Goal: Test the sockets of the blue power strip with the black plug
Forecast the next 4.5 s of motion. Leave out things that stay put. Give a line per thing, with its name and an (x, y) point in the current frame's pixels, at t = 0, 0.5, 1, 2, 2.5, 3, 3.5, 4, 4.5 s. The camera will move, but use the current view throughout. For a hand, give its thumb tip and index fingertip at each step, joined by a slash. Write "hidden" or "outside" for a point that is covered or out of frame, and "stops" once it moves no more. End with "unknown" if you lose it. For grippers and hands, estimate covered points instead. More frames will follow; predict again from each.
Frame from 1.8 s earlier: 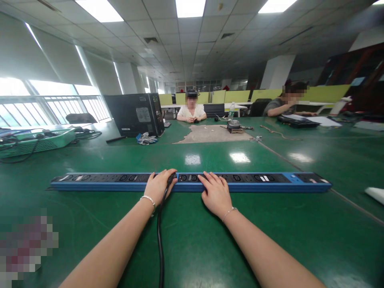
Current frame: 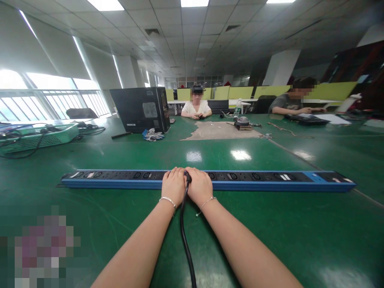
black plug with cable: (188, 177) (189, 177) (189, 175) (233, 168) (225, 170) (224, 176) stops
left hand: (184, 178)/(186, 171) (184, 175)/(185, 171) (185, 175)/(185, 170) (196, 187)/(185, 169) unknown
right hand: (186, 177)/(184, 171) (186, 174)/(190, 168) (186, 174)/(189, 171) (226, 165)/(223, 165) (220, 169)/(219, 168) (220, 174)/(221, 168) (220, 175)/(221, 169) (220, 175)/(225, 174) (221, 174)/(225, 177)

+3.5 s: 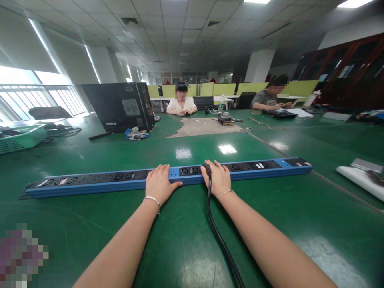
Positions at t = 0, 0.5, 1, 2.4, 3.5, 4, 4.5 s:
black plug with cable: (207, 168) (208, 169) (207, 169) (217, 157) (250, 165) stops
left hand: (180, 181)/(170, 165) (181, 181)/(173, 166) (183, 180)/(180, 170) stops
right hand: (203, 168)/(204, 162) (203, 168)/(208, 167) (204, 167)/(208, 170) (214, 154)/(214, 159) (245, 165)/(247, 165) (245, 165)/(247, 164) (245, 164)/(242, 161)

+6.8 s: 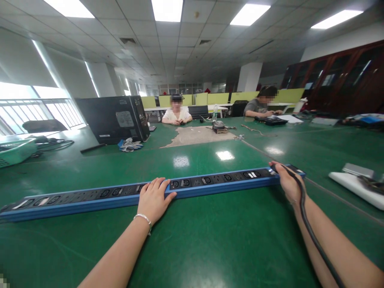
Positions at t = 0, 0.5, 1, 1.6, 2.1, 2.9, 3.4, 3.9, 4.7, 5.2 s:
black plug with cable: (278, 167) (272, 167) (273, 168) (271, 169) (295, 161) (282, 169) (281, 169) (282, 170) (283, 170) (287, 165)
right hand: (276, 164)/(269, 162) (267, 165)/(264, 163) (268, 165)/(264, 165) (265, 169)/(262, 165) (288, 163)/(279, 159) (275, 168)/(272, 165) (276, 169)/(274, 164) (279, 170)/(275, 165) (278, 170)/(276, 166) (289, 164)/(284, 161)

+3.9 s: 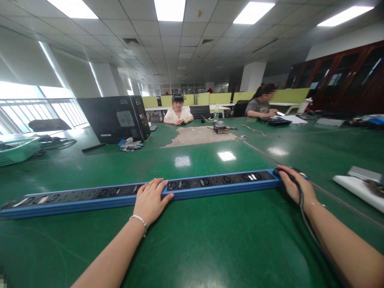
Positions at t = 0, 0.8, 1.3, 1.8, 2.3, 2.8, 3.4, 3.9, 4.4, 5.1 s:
black plug with cable: (284, 173) (285, 173) (289, 168) (272, 173) (274, 174) (273, 173) (273, 174) (288, 166) (244, 173) (242, 178)
right hand: (280, 173)/(277, 168) (280, 173)/(277, 169) (291, 167)/(286, 164) (269, 172)/(266, 168) (269, 173)/(265, 169) (268, 173)/(265, 170) (267, 172)/(264, 170) (289, 166)/(280, 164) (240, 171)/(237, 169) (237, 177)/(234, 172)

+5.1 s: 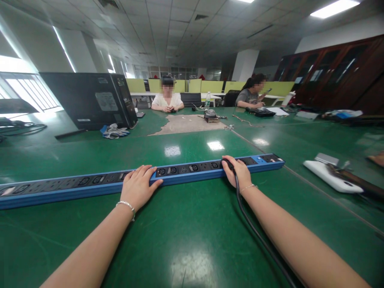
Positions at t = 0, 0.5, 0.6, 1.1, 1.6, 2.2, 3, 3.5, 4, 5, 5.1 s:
black plug with cable: (228, 163) (228, 163) (228, 163) (227, 163) (231, 157) (187, 164) (185, 169) stops
left hand: (161, 179)/(156, 170) (160, 179)/(156, 169) (160, 179)/(156, 169) (161, 179)/(156, 169) (161, 179)/(156, 169) (161, 179)/(157, 169) (161, 179)/(157, 169) (170, 176)/(170, 161) (183, 173)/(188, 163) stops
right hand: (224, 163)/(222, 158) (223, 163)/(221, 158) (224, 162)/(222, 158) (223, 163)/(222, 158) (230, 156)/(228, 151) (182, 162)/(182, 160) (182, 168)/(182, 164) (190, 182)/(186, 164) (192, 179)/(186, 166) (193, 177)/(186, 168) (193, 176)/(186, 167)

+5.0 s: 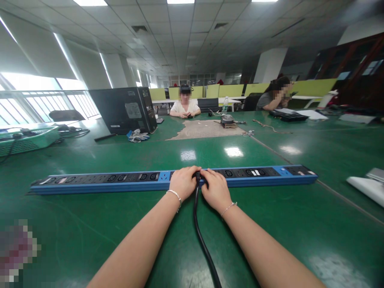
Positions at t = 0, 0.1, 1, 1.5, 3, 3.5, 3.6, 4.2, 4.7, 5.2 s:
black plug with cable: (197, 175) (198, 175) (163, 163) (158, 172) (160, 177) (163, 177) (162, 177) (162, 178) (163, 175) (112, 167)
left hand: (196, 177)/(201, 170) (196, 176)/(201, 170) (170, 164)/(168, 157) (161, 173)/(160, 165) (167, 177)/(166, 171) (168, 176)/(167, 170) (167, 176)/(168, 170) (167, 177)/(168, 170) (168, 176)/(168, 170) (119, 163)/(117, 159)

